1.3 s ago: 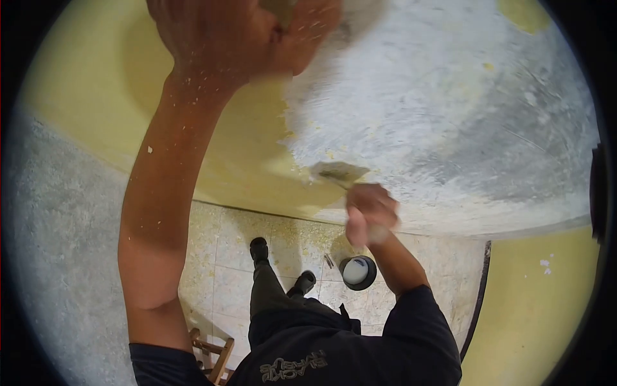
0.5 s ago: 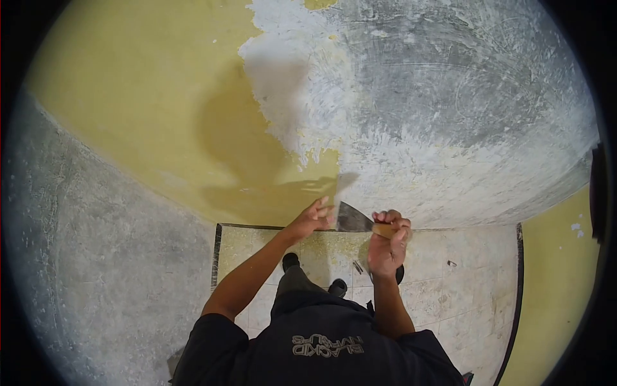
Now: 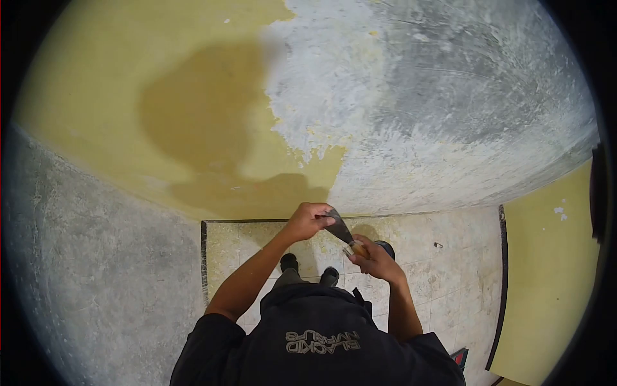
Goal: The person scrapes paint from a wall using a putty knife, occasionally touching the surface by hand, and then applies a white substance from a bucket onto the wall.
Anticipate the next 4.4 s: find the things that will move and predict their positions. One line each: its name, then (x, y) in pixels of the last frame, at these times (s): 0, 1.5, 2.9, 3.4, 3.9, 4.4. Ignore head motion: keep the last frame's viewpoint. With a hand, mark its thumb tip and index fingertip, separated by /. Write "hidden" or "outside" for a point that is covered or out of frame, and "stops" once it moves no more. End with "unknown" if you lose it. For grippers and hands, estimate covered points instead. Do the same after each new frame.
putty knife with wooden handle: (349, 240) (353, 172) (357, 167) (368, 165) (356, 182) (369, 194)
left hand: (331, 220)/(333, 214) (270, 129)/(235, 109) (289, 152)/(241, 133) (290, 152)/(241, 134) (334, 185)/(310, 154) (332, 181)/(327, 172)
right hand: (353, 254)/(352, 241) (352, 173)/(357, 177) (345, 161)/(361, 167) (350, 163)/(370, 171) (358, 186)/(361, 179) (386, 212)/(382, 195)

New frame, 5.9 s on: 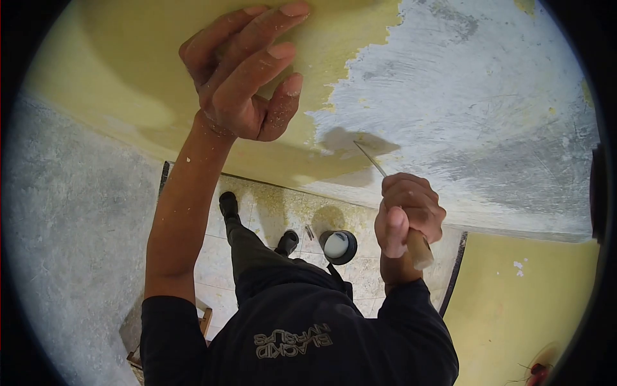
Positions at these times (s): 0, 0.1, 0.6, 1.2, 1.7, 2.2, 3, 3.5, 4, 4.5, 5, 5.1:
putty knife with wooden handle: (389, 183) (384, 179) (403, 186) (412, 183) (424, 187) (440, 179) (415, 170) (446, 175) (423, 171) (511, 201) (508, 196) (474, 186)
left hand: (298, 67)/(280, 41) (298, 68)/(281, 41) (298, 65)/(286, 46) (298, 65)/(292, 42) (300, 68)/(297, 41) (299, 71)/(298, 22) (290, 71)/(304, 37) (290, 70)/(307, 36) (295, 75)/(308, 37) (303, 78)/(311, 22) (309, 83)/(308, 21) (310, 81)/(309, 19)
right hand: (386, 200)/(395, 213) (388, 199)/(396, 211) (422, 216)/(422, 217) (414, 208)/(420, 215) (416, 208)/(425, 219) (446, 214)/(445, 219) (448, 211)/(444, 212) (433, 203)/(445, 214) (421, 195)/(434, 205) (531, 241)/(510, 243) (516, 219)/(506, 230) (496, 202)/(486, 212)

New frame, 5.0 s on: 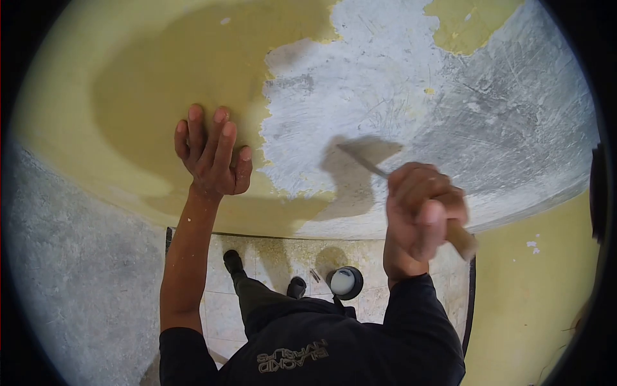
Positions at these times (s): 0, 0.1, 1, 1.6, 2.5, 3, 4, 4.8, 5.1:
putty knife with wooden handle: (397, 183) (368, 186) (340, 197) (339, 200) (335, 222) (375, 282) (301, 205) (299, 193) (278, 188)
left hand: (244, 151)/(225, 117) (244, 150)/(225, 116) (248, 155)/(233, 116) (245, 155)/(239, 120) (286, 179)/(274, 147) (268, 251)/(246, 220) (229, 181)/(174, 166) (230, 188)/(174, 168) (231, 187)/(177, 166)
right hand: (408, 198)/(414, 211) (389, 192)/(394, 203) (336, 220)/(351, 228) (330, 222)/(345, 230) (329, 230)/(340, 242) (382, 266)/(385, 279) (293, 208)/(304, 223) (303, 215)/(316, 221) (283, 209)/(304, 219)

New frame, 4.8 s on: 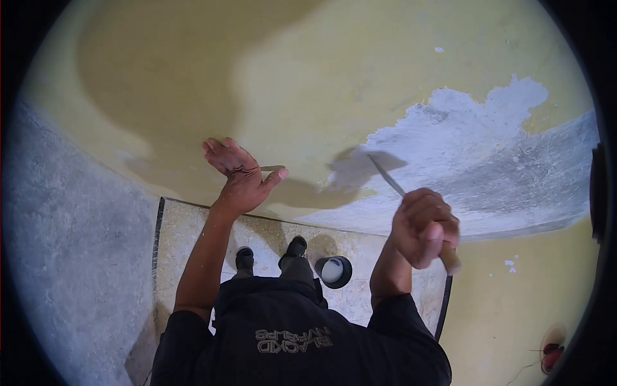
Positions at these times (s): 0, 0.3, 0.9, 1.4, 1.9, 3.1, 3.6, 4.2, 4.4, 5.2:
putty knife with wooden handle: (408, 201) (401, 196) (414, 191) (432, 187) (439, 181) (427, 180) (414, 170) (431, 182) (431, 190) (404, 180)
left hand: (282, 172)/(223, 142) (282, 171)/(225, 140) (283, 176)/(226, 141) (283, 176)/(226, 142) (283, 178)/(227, 142) (283, 181)/(226, 146) stops
right hand: (421, 221)/(412, 225) (420, 218)/(413, 224) (450, 219)/(436, 228) (464, 206)/(452, 219) (467, 209)/(454, 218) (456, 212)/(445, 224) (452, 225)/(436, 218) (449, 207)/(440, 220) (446, 219)/(438, 221) (430, 218)/(427, 222)

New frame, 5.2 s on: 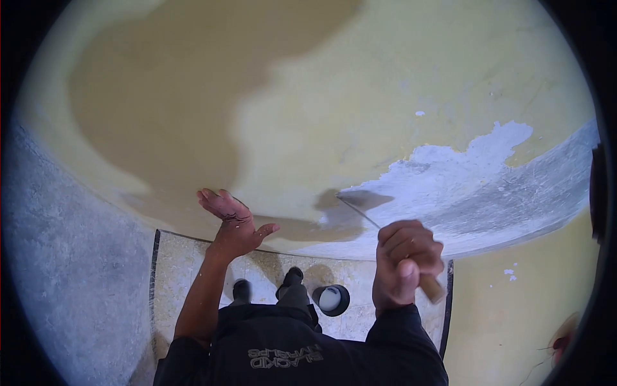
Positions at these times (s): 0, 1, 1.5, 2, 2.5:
right hand: (409, 269)/(409, 268) (403, 273)/(401, 271) (383, 264)/(390, 264) (394, 260)/(396, 261) (409, 269)/(407, 268)

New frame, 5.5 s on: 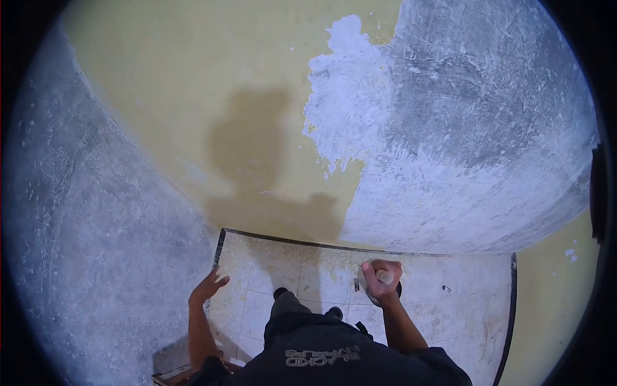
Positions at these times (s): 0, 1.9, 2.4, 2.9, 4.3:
putty knife with wooden handle: (379, 275) hidden (315, 120) (308, 122) (309, 125)

